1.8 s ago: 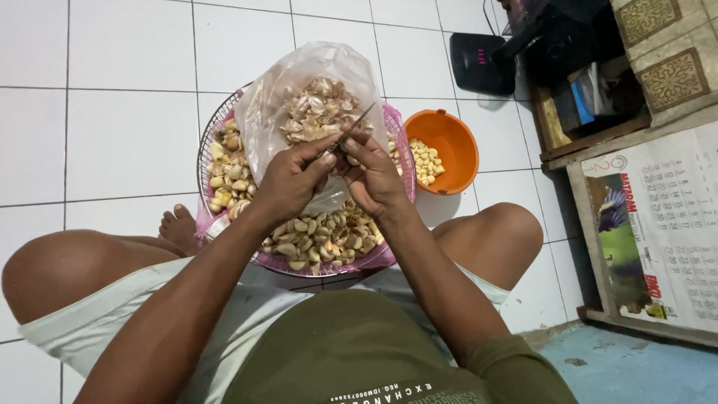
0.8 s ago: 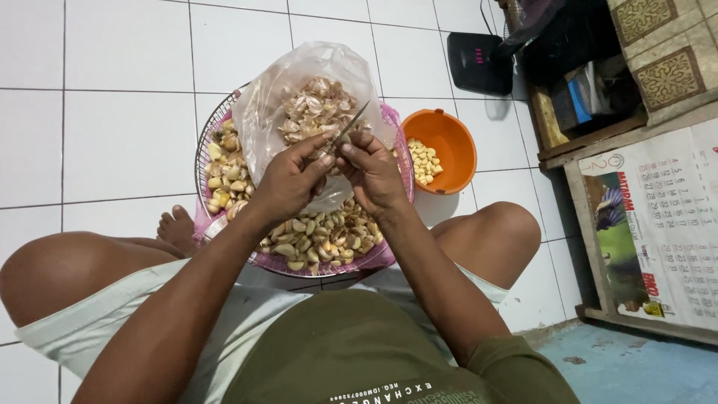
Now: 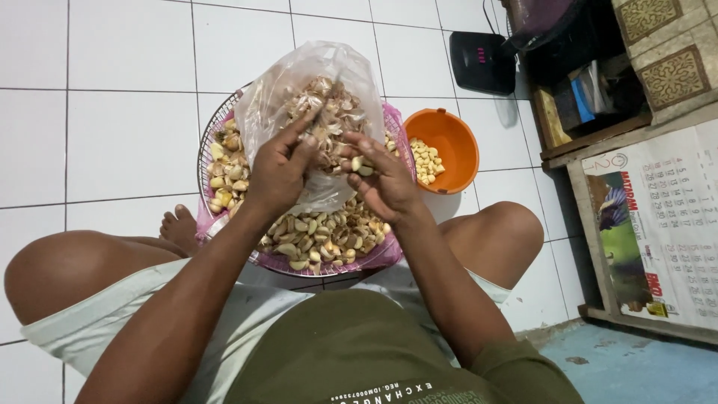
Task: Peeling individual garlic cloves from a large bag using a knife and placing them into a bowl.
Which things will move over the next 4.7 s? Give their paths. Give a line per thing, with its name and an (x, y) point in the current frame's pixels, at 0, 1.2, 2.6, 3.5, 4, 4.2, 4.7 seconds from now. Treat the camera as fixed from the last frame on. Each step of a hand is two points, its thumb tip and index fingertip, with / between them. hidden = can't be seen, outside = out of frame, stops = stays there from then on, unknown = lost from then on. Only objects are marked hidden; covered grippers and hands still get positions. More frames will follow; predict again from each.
small dark-bladed knife: (317, 113) (311, 116) hidden hidden (283, 288) (329, 231) (372, 207)
garlic clove: hidden hidden hidden hidden hidden (362, 208) (364, 189)
left hand: (312, 142)/(318, 111) (324, 148)/(288, 103) outside unknown
right hand: (362, 144)/(349, 135) (430, 150)/(435, 133) (408, 150)/(414, 137) (342, 247)/(338, 233) (361, 224)/(355, 222) (368, 211)/(363, 197) (369, 185)/(362, 181)

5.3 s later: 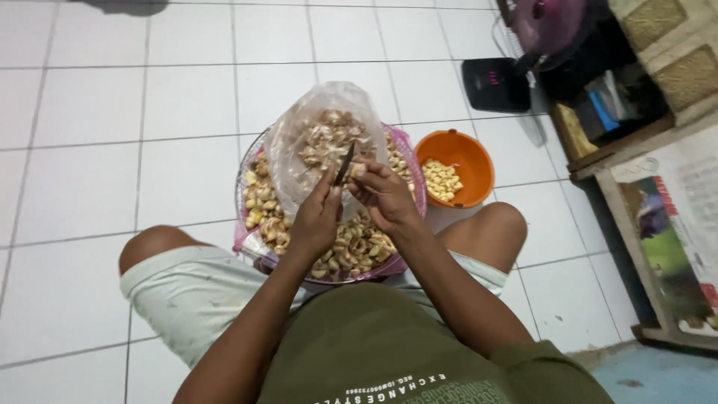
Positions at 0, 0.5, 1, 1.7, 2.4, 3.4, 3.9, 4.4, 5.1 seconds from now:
garlic clove: (358, 171) (346, 175) (338, 175) (347, 169) (346, 178) (362, 169) (352, 174) (364, 173) (377, 171)
left hand: (336, 192)/(334, 164) (332, 191)/(333, 165) (327, 185)/(326, 170) (329, 189)/(331, 168) (331, 194)/(330, 169) (337, 196)/(337, 168) (333, 193)/(337, 173) (328, 184)/(318, 159) (329, 191)/(331, 168)
right hand: (358, 174)/(358, 163) (342, 173)/(347, 168) (338, 178)/(340, 170) (348, 171)/(349, 165) (347, 182)/(345, 172) (351, 177)/(356, 169) (354, 177)/(351, 167) (367, 175)/(366, 164) (388, 169)/(384, 165)

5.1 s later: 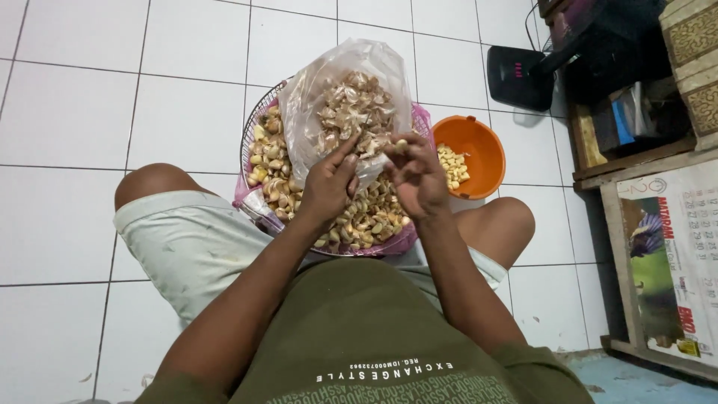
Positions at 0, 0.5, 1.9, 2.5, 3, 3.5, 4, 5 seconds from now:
small dark-bladed knife: (361, 135) (359, 135) (397, 177) (390, 173) (386, 173) (382, 169) (377, 160) (373, 153)
garlic clove: hidden hidden (401, 165) (393, 160) (391, 160) (387, 155) (386, 152) (380, 152)
left hand: (349, 159)/(354, 135) (349, 161)/(354, 134) (387, 198)/(393, 160) (377, 194)/(385, 155) (378, 197)/(386, 160) (371, 185)/(378, 151) (367, 185)/(375, 149) (362, 176)/(369, 148)
right hand: (413, 146)/(409, 140) (360, 196)/(365, 189) (408, 171)/(403, 148) (401, 163)/(394, 144) (399, 164)/(393, 149) (392, 160)/(391, 141) (390, 159)/(391, 146) (384, 151)/(386, 142)

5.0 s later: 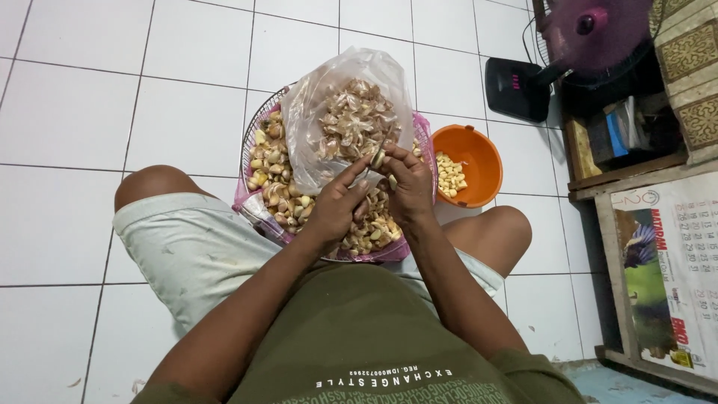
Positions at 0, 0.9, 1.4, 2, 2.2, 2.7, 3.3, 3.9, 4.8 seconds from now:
small dark-bladed knife: (372, 160) (384, 154) (368, 135) (363, 124) (376, 109) (357, 140) (388, 158) (378, 146) (374, 146)
garlic clove: (379, 159) (384, 155) (398, 160) hidden hidden hidden hidden hidden hidden
garlic clove: hidden hidden hidden hidden hidden (389, 189) (385, 168) (376, 154) (370, 158)
left hand: (361, 183)/(368, 155) (370, 177)/(373, 148) (357, 166)/(360, 142) (358, 145)/(356, 108) (368, 143)/(364, 109) (354, 158)/(354, 119) (371, 183)/(380, 150) (362, 173)/(371, 141) (361, 172)/(366, 141)
right hand: (383, 159)/(385, 149) (390, 153)/(390, 149) (408, 154)/(403, 148) (450, 159)/(451, 149) (372, 206)/(375, 191) (389, 194)/(394, 184) (386, 161)/(387, 151) (380, 151)/(380, 138) (379, 154)/(375, 152)

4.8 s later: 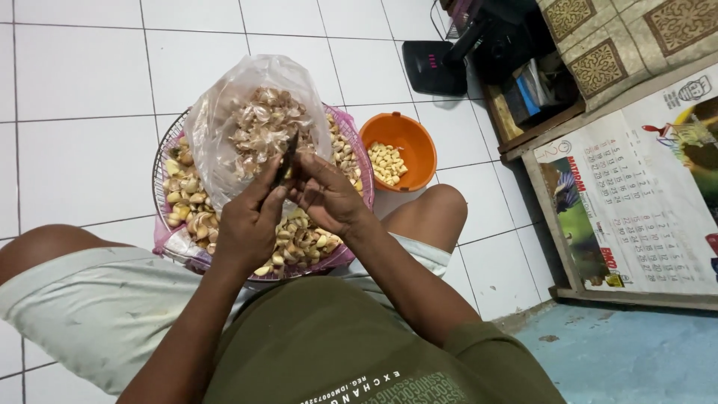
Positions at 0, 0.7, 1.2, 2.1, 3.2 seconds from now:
small dark-bladed knife: (286, 159) (278, 153) (274, 153) (297, 164) (271, 158)
garlic clove: (291, 169) (293, 170) (295, 157) (305, 168) (305, 167)
left hand: (278, 189)/(277, 155) (273, 179)/(271, 146) (269, 180)/(259, 140) (285, 191)/(287, 162) (268, 181)/(267, 154)
right hand: (299, 164)/(294, 162) (299, 173)/(295, 148) (301, 163)/(300, 146) (312, 156)/(304, 154) (315, 161)/(301, 153)

